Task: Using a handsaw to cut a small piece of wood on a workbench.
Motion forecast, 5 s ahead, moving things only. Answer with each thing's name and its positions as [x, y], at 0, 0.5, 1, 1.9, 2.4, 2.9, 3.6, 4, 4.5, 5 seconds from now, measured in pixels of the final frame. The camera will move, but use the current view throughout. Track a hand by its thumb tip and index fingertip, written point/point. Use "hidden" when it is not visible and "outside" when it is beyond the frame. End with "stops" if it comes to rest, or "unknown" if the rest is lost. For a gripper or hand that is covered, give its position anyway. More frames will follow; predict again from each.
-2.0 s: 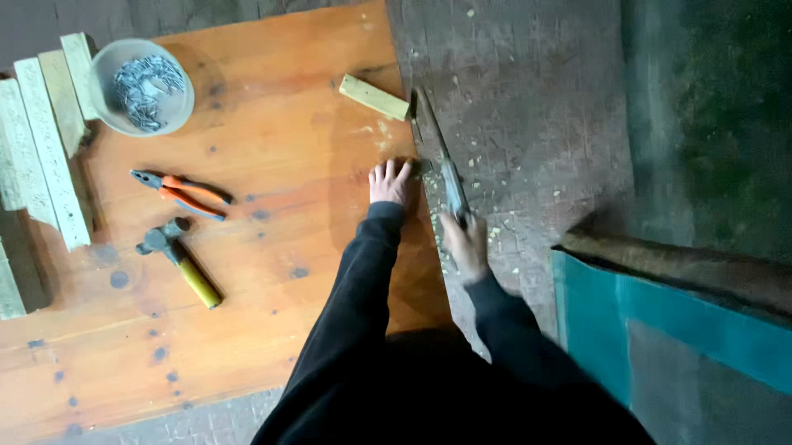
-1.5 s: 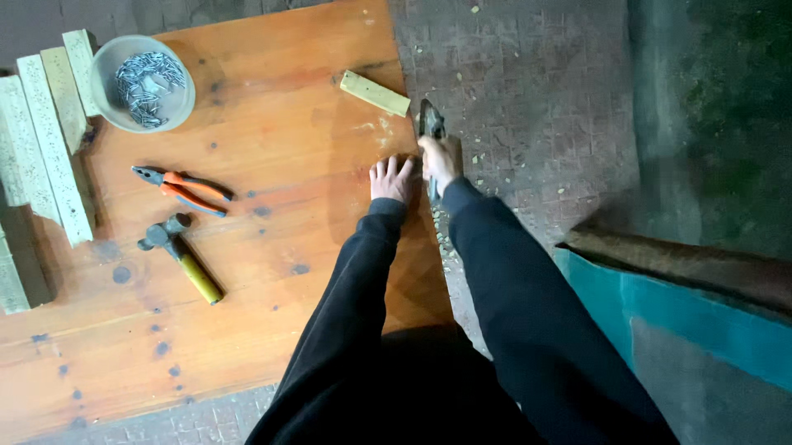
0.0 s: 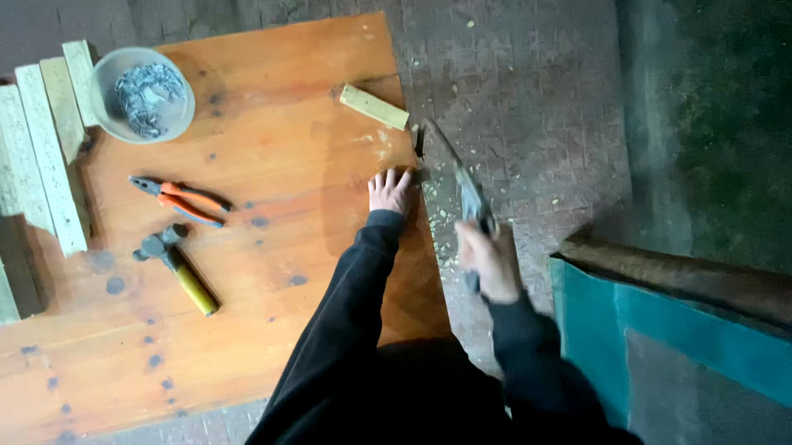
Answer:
hacksaw with grey handle: [464, 185] [434, 139] [451, 173] [452, 177] [435, 147] [438, 148] [443, 169] [429, 141] [450, 193] [436, 167]
right hand: [454, 223]/[464, 245] [425, 184]/[432, 195] [440, 201]/[450, 221] [441, 208]/[450, 230] [429, 191]/[431, 204] [436, 192]/[438, 204] [439, 210]/[445, 220] [428, 193]/[436, 203] [450, 252]/[462, 271] [432, 205]/[442, 225]

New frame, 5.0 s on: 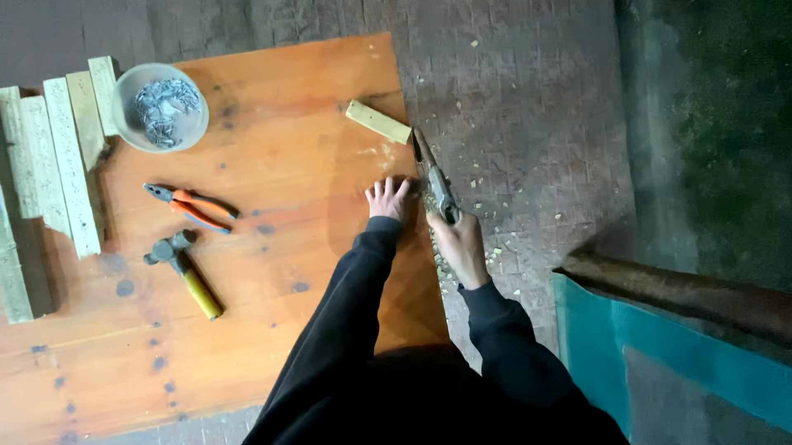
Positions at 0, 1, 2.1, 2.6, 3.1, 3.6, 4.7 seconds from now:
hacksaw with grey handle: [434, 179] [436, 155] [439, 164] [452, 216] [434, 149] [445, 196] [439, 199]
right hand: [430, 216]/[439, 235] [433, 190]/[434, 198] [432, 212]/[434, 223] [451, 278]/[451, 297] [431, 177]/[437, 179] [440, 241]/[445, 262] [437, 247]/[441, 264]

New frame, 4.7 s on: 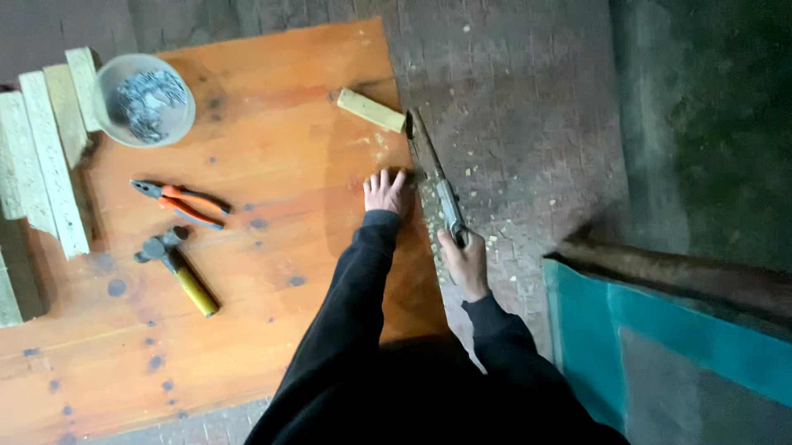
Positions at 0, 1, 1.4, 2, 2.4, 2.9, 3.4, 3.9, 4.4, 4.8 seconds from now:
hacksaw with grey handle: [439, 184] [427, 145] [444, 184] [429, 143] [433, 146] [438, 186] [427, 156] [426, 143] stops
right hand: [439, 233]/[443, 250] [427, 191]/[431, 204] [437, 217]/[440, 239] [426, 184]/[431, 199] [428, 183]/[432, 198] [436, 233]/[443, 252] [419, 173]/[424, 184] [421, 191]/[425, 201] [422, 181]/[425, 197] [422, 173]/[424, 187]

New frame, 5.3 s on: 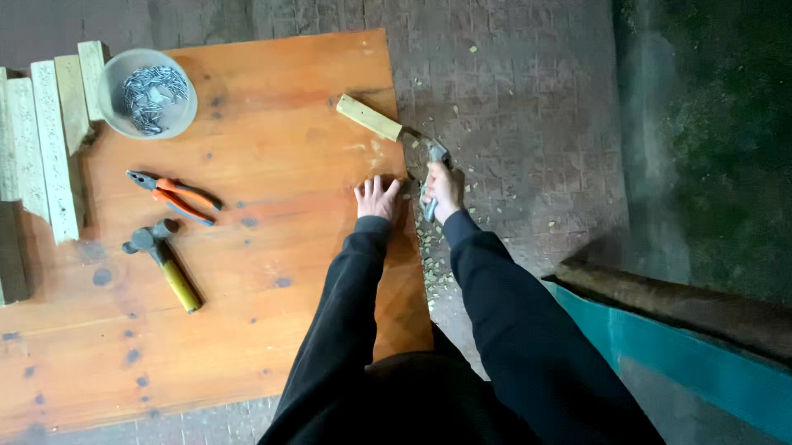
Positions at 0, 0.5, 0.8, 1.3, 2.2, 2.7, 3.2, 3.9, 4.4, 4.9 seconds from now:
hacksaw with grey handle: [432, 153] [431, 154] [455, 138] [436, 184] [421, 158] [426, 198] [421, 152] [433, 183] [430, 189] [421, 173]
right hand: [426, 163]/[429, 179] [426, 185]/[429, 201] [442, 170]/[444, 196] [434, 222]/[439, 248] [414, 199]/[418, 216] [422, 254]/[425, 273] [413, 179]/[417, 191] [426, 216]/[430, 234] [420, 235]/[429, 254] [418, 205]/[420, 207]

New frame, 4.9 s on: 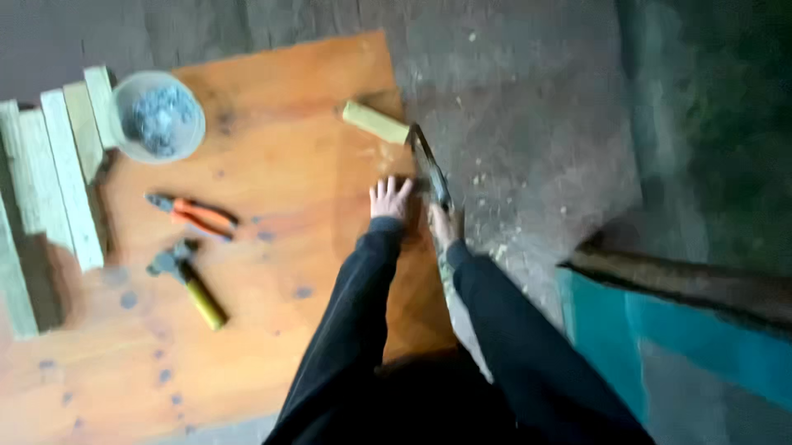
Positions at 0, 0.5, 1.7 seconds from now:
hacksaw with grey handle: [432, 173] [456, 191] [466, 205]
small dark piece of wood: [417, 185] [414, 188] [401, 193]
left hand: [402, 200]/[410, 181] [401, 191]/[406, 182] [383, 218]/[380, 198]
right hand: [431, 204]/[432, 206] [460, 228]/[466, 245] [467, 238]/[478, 255]

